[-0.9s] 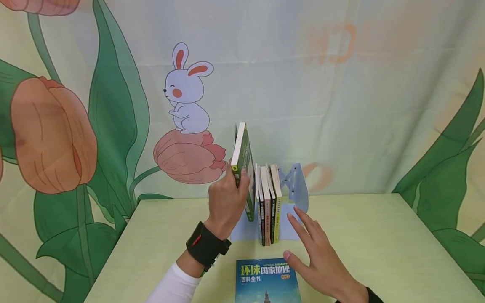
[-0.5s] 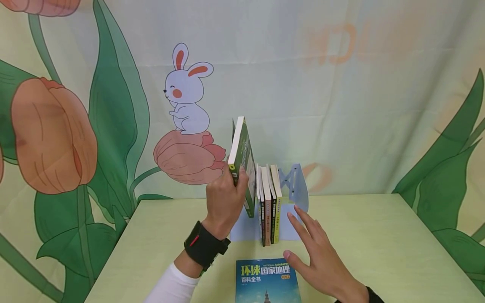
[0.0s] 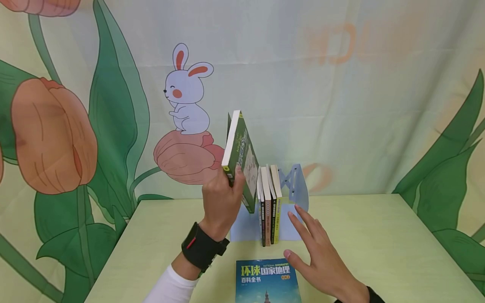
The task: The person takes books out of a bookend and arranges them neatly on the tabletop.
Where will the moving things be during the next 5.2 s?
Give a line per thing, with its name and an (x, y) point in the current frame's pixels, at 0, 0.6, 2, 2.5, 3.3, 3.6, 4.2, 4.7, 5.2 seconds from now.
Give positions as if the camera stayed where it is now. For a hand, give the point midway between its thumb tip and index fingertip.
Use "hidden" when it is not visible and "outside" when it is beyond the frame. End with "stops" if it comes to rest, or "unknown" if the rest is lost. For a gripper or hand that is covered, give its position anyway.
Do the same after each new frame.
green Diary of a Wimpy Kid book: (243, 162) (241, 157) (247, 176) (251, 189) (262, 217) (263, 225) (268, 238) (265, 241) (267, 244)
left hand: (232, 164) (226, 163) (226, 181) (229, 190) (235, 210) (236, 216) (238, 227) (234, 226) (234, 221)
right hand: (277, 223) (277, 222) (286, 202) unknown

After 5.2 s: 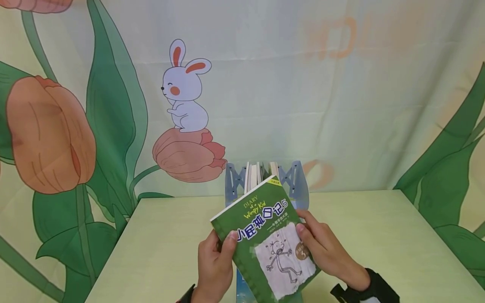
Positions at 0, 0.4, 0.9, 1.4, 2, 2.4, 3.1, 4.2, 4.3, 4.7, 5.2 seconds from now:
green Diary of a Wimpy Kid book: (267, 242) (268, 244) (268, 247) (270, 244) (271, 241) (270, 241) (271, 251) (271, 271) (271, 272) (270, 275) (269, 280)
left hand: (234, 220) (233, 218) (232, 217) (233, 219) (234, 225) (232, 223) (233, 225) (237, 244) (237, 245) (238, 250) (238, 256)
right hand: (281, 214) (283, 214) (287, 216) (289, 214) (290, 216) (288, 219) (288, 227) (284, 246) (284, 247) (283, 251) (281, 257)

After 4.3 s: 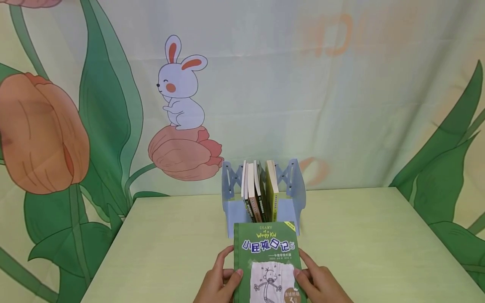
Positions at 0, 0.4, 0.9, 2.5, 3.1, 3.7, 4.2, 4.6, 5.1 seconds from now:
green Diary of a Wimpy Kid book: (268, 270) (267, 274) (267, 278) (268, 288) stops
left hand: (235, 244) (235, 249) (235, 255) unknown
right hand: (281, 245) (280, 249) (279, 255) (278, 270) (278, 272) (279, 261) (276, 257) (274, 254) (276, 247)

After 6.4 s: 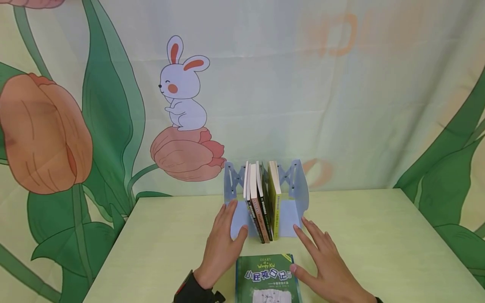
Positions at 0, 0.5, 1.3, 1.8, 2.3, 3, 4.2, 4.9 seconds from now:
pale blue cartoon book with red and yellow title: (249, 201) (249, 201) (249, 201) (249, 201) (250, 200) (250, 200) (247, 198) (246, 190)
left hand: (236, 206) (236, 202) (239, 197) (241, 195) (242, 192) (245, 190) (240, 189) (240, 183)

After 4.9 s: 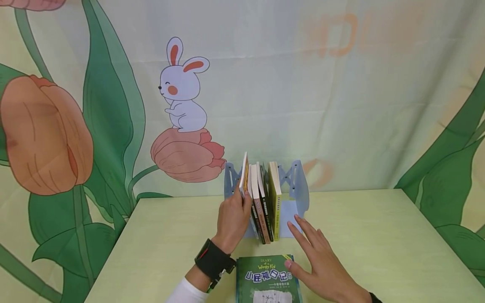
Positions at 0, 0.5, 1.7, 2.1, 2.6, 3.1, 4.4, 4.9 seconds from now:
pale blue cartoon book with red and yellow title: (246, 190) (245, 186) (243, 178) (242, 176) (241, 172) (240, 169) (234, 158) (234, 159)
left hand: (240, 183) (239, 179) (236, 174) (235, 171) (234, 168) (232, 166) (221, 160) (219, 162)

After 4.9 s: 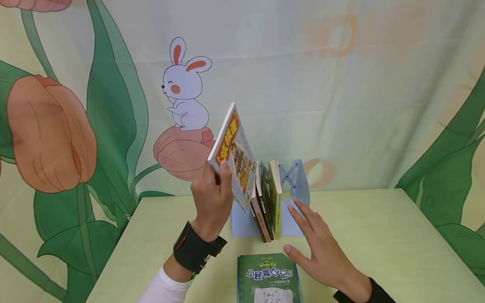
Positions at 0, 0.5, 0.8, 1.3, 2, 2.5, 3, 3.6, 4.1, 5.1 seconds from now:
pale blue cartoon book with red and yellow title: (236, 157) (238, 168) (240, 177) (244, 192) (251, 213) (255, 224) (258, 232) (258, 237) (259, 240) (263, 239)
left hand: (221, 160) (222, 169) (223, 176) (225, 187) (230, 200) (232, 204) (233, 206) (228, 205) (225, 202) (228, 206)
right hand: (277, 218) (277, 208) (278, 205) (278, 204) (276, 205) (274, 208) (273, 210) (273, 212) (276, 214) (287, 215)

